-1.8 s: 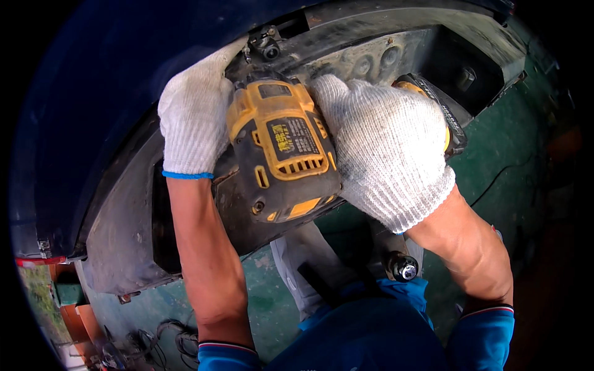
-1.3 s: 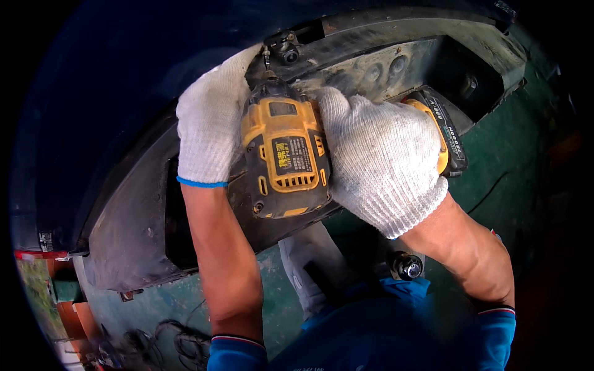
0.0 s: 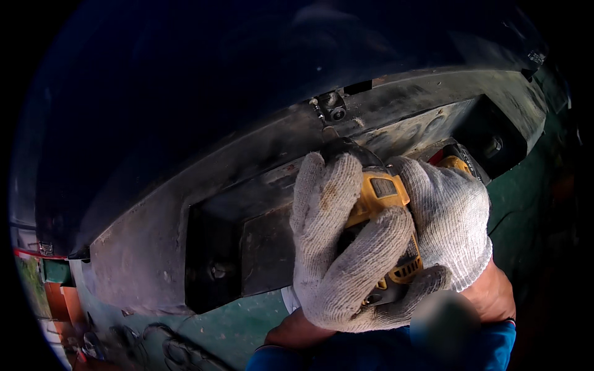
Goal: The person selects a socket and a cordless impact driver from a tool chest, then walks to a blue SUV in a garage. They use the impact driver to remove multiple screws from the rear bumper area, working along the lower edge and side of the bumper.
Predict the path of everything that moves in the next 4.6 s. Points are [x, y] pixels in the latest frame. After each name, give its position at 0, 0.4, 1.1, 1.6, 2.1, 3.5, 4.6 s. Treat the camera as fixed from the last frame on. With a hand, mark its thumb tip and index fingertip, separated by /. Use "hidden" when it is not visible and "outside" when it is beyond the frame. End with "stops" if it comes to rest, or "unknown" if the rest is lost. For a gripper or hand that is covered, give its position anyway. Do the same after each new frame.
yellow and black cordless impact driver: [385, 218] [395, 209] [390, 211] [388, 214] [371, 214] [364, 220] [363, 213]
left hand: [429, 282]/[402, 221] [445, 259]/[421, 211] [444, 265]/[417, 210] [441, 272]/[403, 219] [429, 269]/[387, 212] [420, 273]/[376, 215] [420, 268]/[375, 206]
right hand: [378, 221]/[394, 184] [390, 211]/[395, 174] [388, 220]/[397, 174] [389, 219]/[401, 184] [388, 209]/[399, 180] [379, 215]/[395, 185] [381, 211]/[387, 164]

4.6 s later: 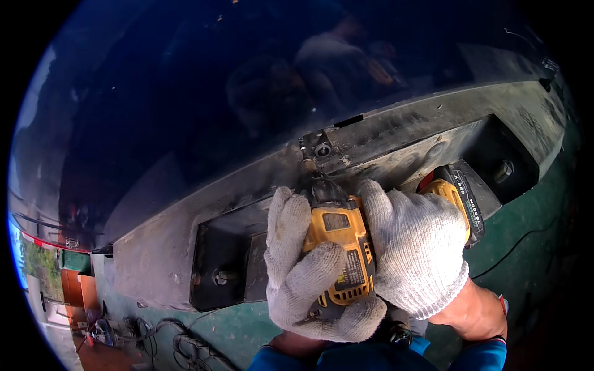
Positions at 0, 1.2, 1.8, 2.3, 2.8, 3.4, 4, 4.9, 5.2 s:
yellow and black cordless impact driver: [340, 246] [338, 228] [331, 231] [334, 228] [347, 252] [373, 218] [390, 218] [389, 220] [394, 216]
left hand: [382, 304]/[336, 246] [368, 271]/[326, 228] [356, 267]/[319, 226] [365, 255]/[321, 217] [378, 289]/[342, 253] [395, 250]/[376, 209] [421, 245]/[393, 208] [423, 248]/[393, 214] [428, 243]/[399, 208]
right hand: [368, 241]/[375, 197] [366, 231]/[375, 197] [367, 220]/[377, 209] [368, 212]/[377, 199] [376, 235]/[390, 215] [393, 209]/[402, 189] [399, 206]/[408, 186] [403, 208]/[411, 191] [401, 206]/[405, 176]

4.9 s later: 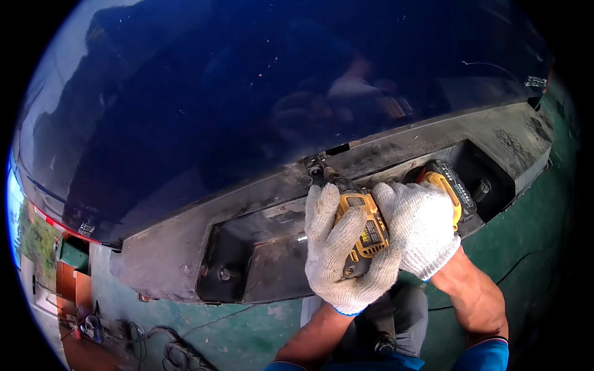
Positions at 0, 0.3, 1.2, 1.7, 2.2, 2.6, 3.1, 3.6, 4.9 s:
yellow and black cordless impact driver: [364, 225] [368, 222] [394, 249] [392, 253] [397, 238] [398, 229] [396, 233] stops
left hand: [393, 247]/[359, 213] [396, 243]/[365, 209] [353, 281]/[343, 256] [333, 263]/[325, 246] [309, 196]/[287, 181] [326, 162]/[296, 160] stops
right hand: [379, 219]/[386, 204] [379, 218]/[382, 193] [411, 252]/[424, 235] [417, 262]/[421, 223] [417, 258]/[429, 226] [416, 255]/[431, 223] [417, 255]/[428, 221] [416, 257]/[430, 221] [420, 255]/[429, 227]

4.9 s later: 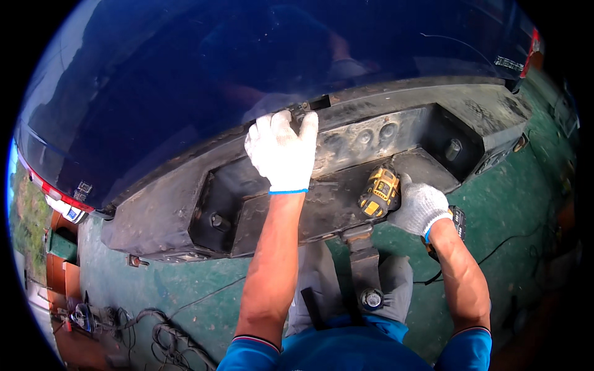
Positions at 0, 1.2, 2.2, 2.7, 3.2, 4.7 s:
yellow and black cordless impact driver: [380, 192] [378, 191] [379, 190] [381, 190] [381, 190] [398, 189]
left hand: [309, 119]/[287, 116] [294, 137]/[277, 119] [308, 113]/[287, 117] [296, 128]/[281, 116] [304, 147]/[296, 132] [355, 284]/[354, 279]

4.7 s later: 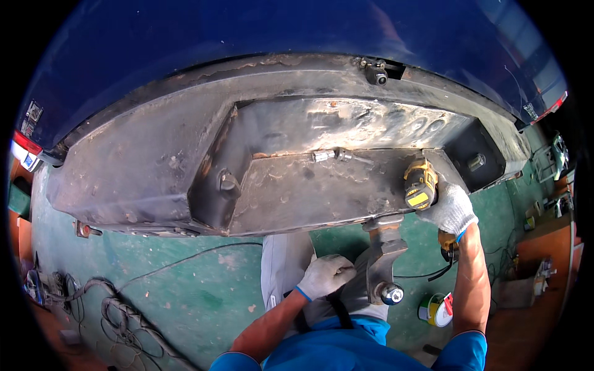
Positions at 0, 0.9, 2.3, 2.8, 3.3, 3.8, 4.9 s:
yellow and black cordless impact driver: [420, 184] [407, 180] [402, 177] [401, 176] [397, 180] [438, 226] hidden
metal socket and extension bit bunch: [336, 154] [336, 154] [316, 151] [337, 169] [364, 194] [398, 228] hidden
left hand: [351, 273]/[348, 268] [344, 282]/[340, 277] [303, 160]/[300, 143] [343, 154]/[343, 144] [352, 153]/[354, 144] [396, 203]/[398, 196] unknown
right hand: [420, 209]/[430, 182] [418, 205]/[426, 179] [423, 200]/[424, 184] [421, 200]/[423, 182] [423, 199]/[424, 185] [444, 248]/[465, 193] unknown

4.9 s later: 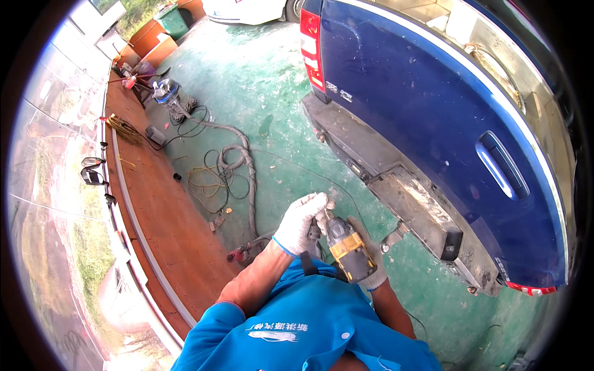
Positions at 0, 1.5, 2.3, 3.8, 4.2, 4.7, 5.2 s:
yellow and black cordless impact driver: [349, 249] [252, 75] [267, 35] [347, 4] outside outside outside
metal socket and extension bit bunch: [319, 221] [223, 54] [244, 15] hidden hidden hidden hidden
left hand: [321, 194]/[327, 205] [214, 46]/[221, 46] [236, 12]/[240, 13] outside/[380, 3] outside stops
right hand: [338, 254]/[349, 218] [239, 80]/[237, 75] [250, 37]/[249, 32] [341, 3]/[350, 3] outside outside outside

